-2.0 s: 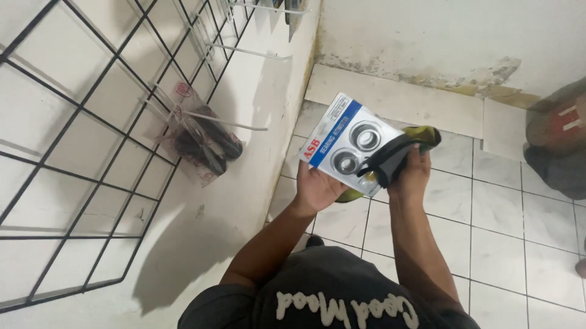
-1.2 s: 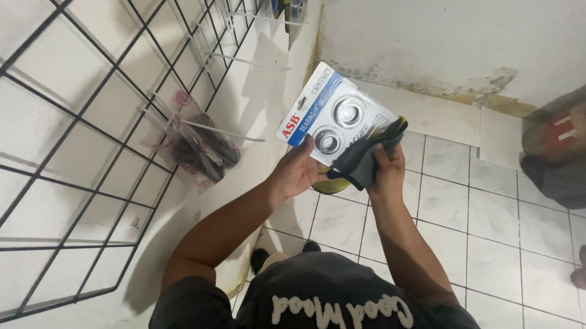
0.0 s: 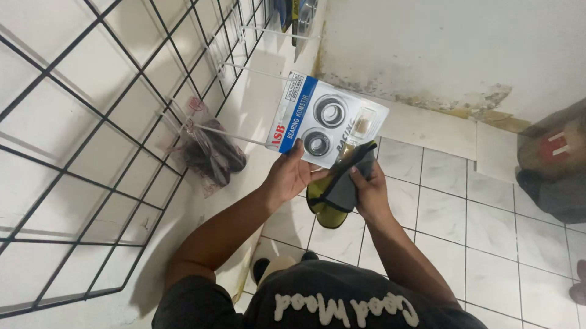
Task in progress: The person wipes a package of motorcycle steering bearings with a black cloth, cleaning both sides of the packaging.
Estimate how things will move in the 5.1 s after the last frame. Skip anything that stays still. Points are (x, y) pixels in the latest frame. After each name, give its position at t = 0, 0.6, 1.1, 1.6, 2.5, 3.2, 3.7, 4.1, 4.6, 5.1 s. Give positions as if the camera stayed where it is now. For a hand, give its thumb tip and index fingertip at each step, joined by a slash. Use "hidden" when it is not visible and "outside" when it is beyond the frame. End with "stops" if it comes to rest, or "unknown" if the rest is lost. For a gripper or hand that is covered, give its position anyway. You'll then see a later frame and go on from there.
ASB steering bearing blister pack: (327, 123) (334, 132) (339, 137) (341, 139) (335, 138) (325, 149) (335, 158) (338, 158) (332, 157) (326, 143)
black and yellow cloth: (342, 186) (339, 191) (346, 194) (341, 197) (341, 197) (346, 184) (345, 184) (346, 183) (345, 183) (349, 181)
left hand: (298, 139)/(316, 132) (303, 146)/(321, 143) (316, 148)/(331, 151) (312, 156)/(323, 161) (307, 157)/(325, 149) (312, 176)/(315, 184) (319, 185)/(326, 193) (320, 190)/(326, 196) (319, 190)/(324, 188) (310, 166)/(325, 155)
right hand: (351, 165)/(354, 159) (362, 166)/(362, 163) (354, 177)/(363, 164) (349, 179)/(361, 162) (354, 180)/(360, 169) (344, 178)/(353, 167) (345, 174)/(354, 165) (353, 170)/(359, 161) (347, 173)/(358, 164) (345, 168)/(358, 171)

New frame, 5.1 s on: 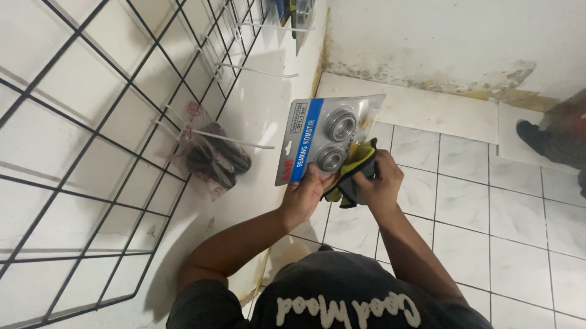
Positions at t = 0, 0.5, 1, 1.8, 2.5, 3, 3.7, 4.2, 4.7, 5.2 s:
ASB steering bearing blister pack: (327, 137) (330, 141) (347, 159) (340, 157) (338, 159) (328, 146) (333, 154) (340, 160) stops
black and yellow cloth: (353, 174) (354, 175) (361, 174) (351, 179) (350, 178) (340, 183) (361, 161) stops
left hand: (311, 161)/(326, 149) (314, 162)/(331, 153) (333, 188)/(346, 179) (331, 185)/(336, 181) (337, 180)/(343, 175) (316, 177)/(327, 176) (320, 173)/(333, 174) (325, 184)/(335, 182) (322, 186)/(334, 182) (324, 187)/(332, 164)
right hand: (349, 161)/(363, 164) (359, 164)/(363, 162) (362, 161)/(367, 146) (356, 160)/(358, 152) (357, 158)/(358, 151) (342, 172)/(346, 160) (364, 145)/(370, 133) (365, 144)/(375, 125) (359, 148)/(370, 129) (358, 151)/(370, 131)

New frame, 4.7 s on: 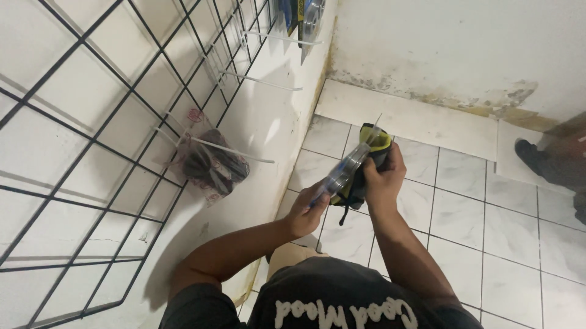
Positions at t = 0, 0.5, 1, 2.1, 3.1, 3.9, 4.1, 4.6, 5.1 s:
ASB steering bearing blister pack: (343, 170) (347, 168) (357, 171) (352, 175) (337, 160) (341, 156) (340, 157) (338, 151) (337, 151)
black and yellow cloth: (363, 167) (364, 169) (377, 163) (369, 171) (369, 186) (373, 182) (370, 189) (372, 180) (363, 187)
left hand: (325, 195)/(337, 192) (327, 196)/(336, 174) (336, 204)/(347, 189) (333, 203)/(344, 183) (322, 180)/(341, 194) (323, 178)/(338, 170) (325, 180)/(338, 170) (318, 173)/(331, 162) (319, 174)/(332, 164)
right hand: (364, 159)/(375, 141) (362, 162)/(375, 143) (384, 149)/(387, 141) (375, 154)/(382, 139) (365, 163)/(385, 148) (375, 163)/(393, 147) (369, 164)/(389, 147) (377, 165)/(386, 150) (376, 165)/(384, 150)

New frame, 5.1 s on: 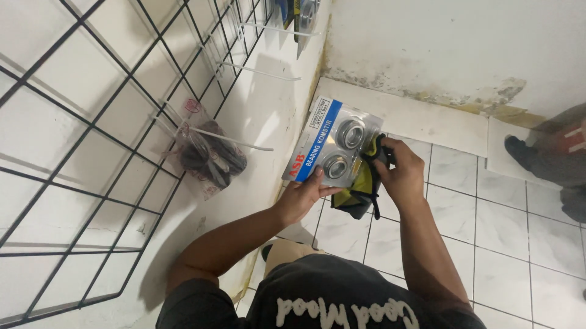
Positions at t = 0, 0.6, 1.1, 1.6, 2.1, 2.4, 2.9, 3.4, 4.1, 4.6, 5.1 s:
black and yellow cloth: (361, 181) (364, 173) (370, 173) (372, 174) (388, 183) (390, 180) (368, 199) (359, 203) stops
left hand: (317, 168)/(330, 158) (320, 168)/(333, 160) (317, 165)/(332, 155) (315, 163)/(328, 149) (307, 156)/(328, 154) (308, 153)/(324, 154) (299, 146)/(322, 149) (305, 152)/(316, 138) (305, 153)/(311, 135) (307, 152)/(316, 132) (300, 153)/(312, 137)
right hand: (373, 158)/(381, 143) (374, 155)/(382, 142) (385, 159)/(389, 147) (387, 152)/(389, 142) (404, 160)/(409, 149) (390, 174)/(382, 156) (366, 195)/(362, 175) (365, 191)/(365, 173) (350, 193)/(357, 172) (364, 187)/(369, 171) (363, 186)/(368, 173)

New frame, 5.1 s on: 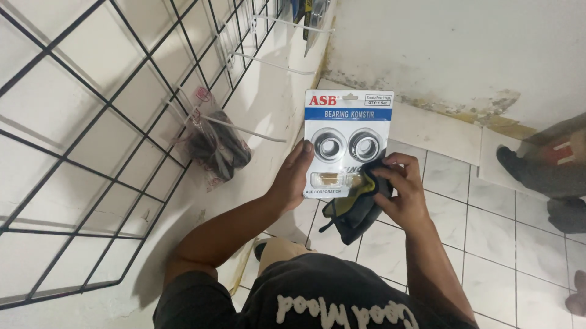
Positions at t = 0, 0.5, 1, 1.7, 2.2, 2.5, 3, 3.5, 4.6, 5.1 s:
ASB steering bearing blister pack: (347, 143) (350, 144) (349, 144) (351, 141) (351, 140) (345, 138) (344, 136) (348, 141) (336, 128) (326, 125)
black and yellow cloth: (359, 205) (355, 197) (362, 206) (352, 193) (352, 199) (356, 194) (353, 195) (350, 194) (364, 195) (346, 200)
left hand: (309, 149)/(320, 135) (314, 150)/(323, 131) (309, 150)/(322, 134) (320, 159)/(324, 136) (318, 164)/(321, 138) (312, 162)/(314, 137) (310, 162)/(318, 141) (316, 167)/(323, 143) (299, 150)/(308, 131) (293, 146)/(302, 130)
right hand: (367, 186)/(373, 174) (356, 187)/(363, 174) (374, 187)/(378, 175) (367, 176)/(379, 168) (359, 176)/(386, 163) (378, 171)/(390, 159) (369, 173)/(388, 156) (363, 175)/(386, 155) (378, 171)/(389, 155) (364, 184)/(366, 161)

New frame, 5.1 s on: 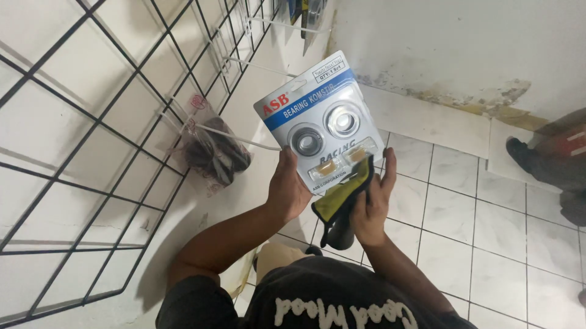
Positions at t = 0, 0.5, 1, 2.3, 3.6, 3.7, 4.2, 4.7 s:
ASB steering bearing blister pack: (320, 125) (320, 123) (322, 124) (332, 129) (328, 128) (328, 127) (327, 124) (330, 130)
black and yellow cloth: (342, 201) (345, 194) (320, 216) (324, 204) (333, 211) (328, 210) (328, 206) (342, 206)
left hand: (288, 148)/(298, 131) (289, 148)/(297, 130) (291, 150)/(297, 134) (301, 150)/(312, 134) (296, 151)/(310, 134) (295, 151)/(307, 133) (294, 151)/(304, 131) (298, 151)/(309, 132)
right hand: (360, 184)/(362, 161) (359, 181)/(363, 157) (327, 199)/(316, 186) (331, 198)/(315, 182) (347, 194)/(336, 172) (339, 199)/(327, 178) (339, 201)/(326, 182) (357, 189)/(344, 167)

